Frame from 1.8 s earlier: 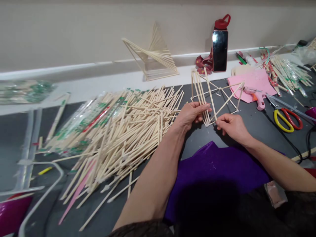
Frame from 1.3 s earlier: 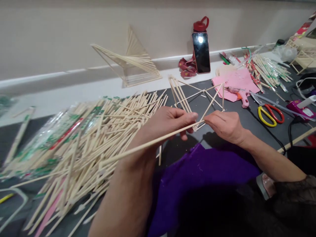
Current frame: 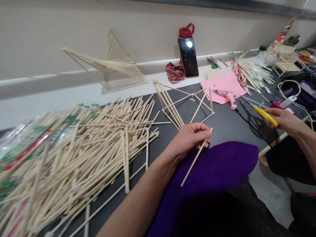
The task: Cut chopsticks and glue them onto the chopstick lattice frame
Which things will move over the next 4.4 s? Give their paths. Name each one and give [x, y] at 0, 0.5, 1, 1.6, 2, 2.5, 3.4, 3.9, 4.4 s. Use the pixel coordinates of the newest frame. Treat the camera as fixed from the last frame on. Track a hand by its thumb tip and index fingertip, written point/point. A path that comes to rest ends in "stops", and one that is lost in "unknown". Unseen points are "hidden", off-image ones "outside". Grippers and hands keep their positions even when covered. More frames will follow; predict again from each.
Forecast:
wooden chopstick: [197, 157] [199, 160] [188, 156] [171, 126] [152, 83] hidden hidden hidden hidden
scissors with red and yellow handles: [260, 111] [277, 104] [207, 75] [199, 78] [166, 92] [155, 96] [158, 96] [162, 95] [155, 95]
left hand: [150, 135]/[147, 136] [151, 132]/[146, 133] [137, 121]/[134, 123] [108, 107]/[103, 108] [84, 106]/[83, 107] [86, 111]/[86, 109] [87, 113]/[85, 113] [89, 108]/[81, 106] [92, 106]/[85, 106]
right hand: [200, 120]/[195, 115] [189, 129]/[188, 106] [110, 103]/[111, 78] [128, 109]/[124, 89] [130, 124]/[122, 104] [128, 127]/[118, 107] [130, 123]/[113, 111] [131, 122]/[114, 108] [120, 129]/[117, 109]

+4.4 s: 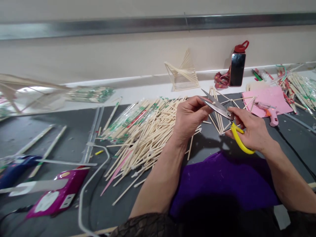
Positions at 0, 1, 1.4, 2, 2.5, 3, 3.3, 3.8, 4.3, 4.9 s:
scissors with red and yellow handles: [231, 118] [231, 119] [231, 119] [231, 120] [226, 117] [231, 118] [233, 117] [234, 119] [239, 123] [239, 129]
left hand: [153, 110]/[147, 109] [156, 112]/[151, 112] [157, 112]/[151, 111] [158, 113]/[154, 113] [158, 113]/[152, 117] [158, 116]/[153, 114] [158, 114]/[153, 113] [158, 114]/[154, 113] [156, 114]/[154, 117] [158, 114]/[155, 116]
right hand: [163, 131]/[164, 115] [171, 128]/[163, 117] [169, 128]/[164, 116] [161, 132]/[164, 114] [169, 130]/[163, 117] [171, 131]/[163, 117] [168, 129]/[164, 116] [162, 132]/[165, 115] [161, 133]/[163, 115] [166, 131]/[161, 115]

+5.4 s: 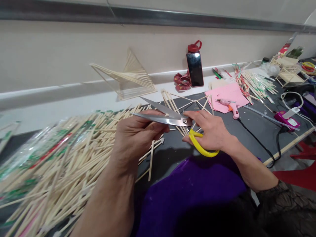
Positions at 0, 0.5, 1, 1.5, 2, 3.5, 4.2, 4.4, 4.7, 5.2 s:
scissors with red and yellow handles: [187, 122] [187, 123] [185, 126] [186, 126] [188, 118] [190, 119] [189, 118] [184, 113] [181, 110] [174, 109]
left hand: [107, 122]/[105, 121] [106, 120]/[106, 123] [106, 122]/[106, 124] [109, 123]/[107, 122] [109, 122]/[110, 126] [114, 123]/[115, 128] [116, 125]/[118, 135] [118, 125]/[114, 141] [119, 124]/[116, 138] [121, 126]/[123, 129]
right hand: [121, 139]/[121, 118] [120, 141]/[121, 116] [121, 139]/[120, 119] [128, 134]/[122, 119] [124, 140]/[125, 118] [127, 139]/[127, 120] [132, 139]/[127, 122] [139, 137]/[128, 122] [140, 136]/[130, 121] [138, 136]/[131, 120]

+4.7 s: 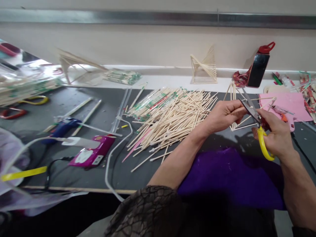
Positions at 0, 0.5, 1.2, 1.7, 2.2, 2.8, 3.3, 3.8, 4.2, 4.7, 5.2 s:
scissors with red and yellow handles: [259, 120] [243, 118] [256, 119] [278, 119] [280, 119] [276, 122] [277, 125] [276, 124] [280, 124] [281, 127] [298, 121]
left hand: [187, 112]/[177, 122] [189, 114]/[185, 117] [189, 110]/[182, 121] [183, 112]/[182, 114] [183, 110]/[176, 120] [185, 114]/[183, 123] [186, 115]/[180, 123] [184, 113]/[181, 120] [185, 115]/[182, 125] [187, 115]/[177, 126] [183, 108]/[188, 108]
right hand: [189, 131]/[188, 114] [188, 130]/[189, 114] [188, 131]/[187, 115] [190, 129]/[188, 116] [182, 130]/[187, 113] [180, 134]/[185, 112] [181, 134]/[187, 114] [178, 132]/[187, 112] [178, 136]/[185, 111] [178, 137]/[184, 115] [193, 124]/[199, 111]

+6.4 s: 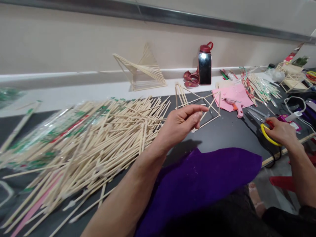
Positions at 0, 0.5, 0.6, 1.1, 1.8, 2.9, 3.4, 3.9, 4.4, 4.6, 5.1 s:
wooden chopstick: [200, 115] [197, 115] [197, 114] [198, 115] [185, 132] [173, 95] [179, 98] [181, 98] [194, 108] [197, 110] [200, 111]
scissors with red and yellow handles: [265, 124] [259, 123] [259, 123] [263, 125] [256, 125] stops
pink hot glue gun: [236, 105] [236, 105] [236, 105] [236, 105] [236, 105] [236, 105] [230, 106] [236, 95] [243, 86] [235, 90] [230, 102]
left hand: [138, 116]/[145, 113] [138, 116]/[145, 113] [138, 116]/[144, 113] [140, 115]/[144, 111] [133, 105]/[136, 104] [128, 90]/[131, 91] [131, 93]/[134, 93] [131, 92]/[133, 95] [153, 106]/[149, 107] [154, 104]/[150, 101] [150, 105]/[147, 107]
right hand: [199, 128]/[202, 122] [193, 126]/[196, 121] [193, 126]/[195, 121] [191, 123]/[192, 119] [127, 145]/[131, 149] [163, 121]/[163, 125] [174, 114]/[178, 116] [181, 106]/[180, 108] [181, 105]/[183, 103] [173, 112]/[178, 109] [164, 120]/[165, 113]

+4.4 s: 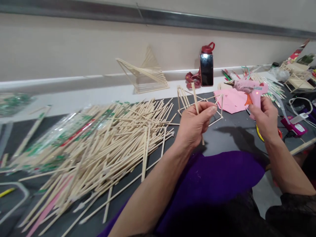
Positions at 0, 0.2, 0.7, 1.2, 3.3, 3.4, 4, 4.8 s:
wooden chopstick: [198, 113] [201, 115] [205, 116] [209, 119] [154, 96] [152, 96] [148, 98] [148, 99]
pink hot glue gun: [251, 90] [242, 95] [237, 109] [244, 118] [178, 85] [174, 88] [169, 90] [169, 90]
left hand: [156, 110]/[151, 111] [157, 109]/[152, 105] [153, 110]/[149, 111] [158, 115]/[151, 119] [119, 94]/[115, 88] [120, 94]/[117, 88] [123, 92]/[117, 89] [121, 94]/[117, 91]
right hand: [184, 108]/[186, 105] [176, 115]/[181, 112] [166, 123]/[168, 116] [169, 126]/[169, 118] [137, 94]/[138, 94] [135, 93]/[137, 97] [133, 92]/[137, 99] [134, 92]/[134, 98]

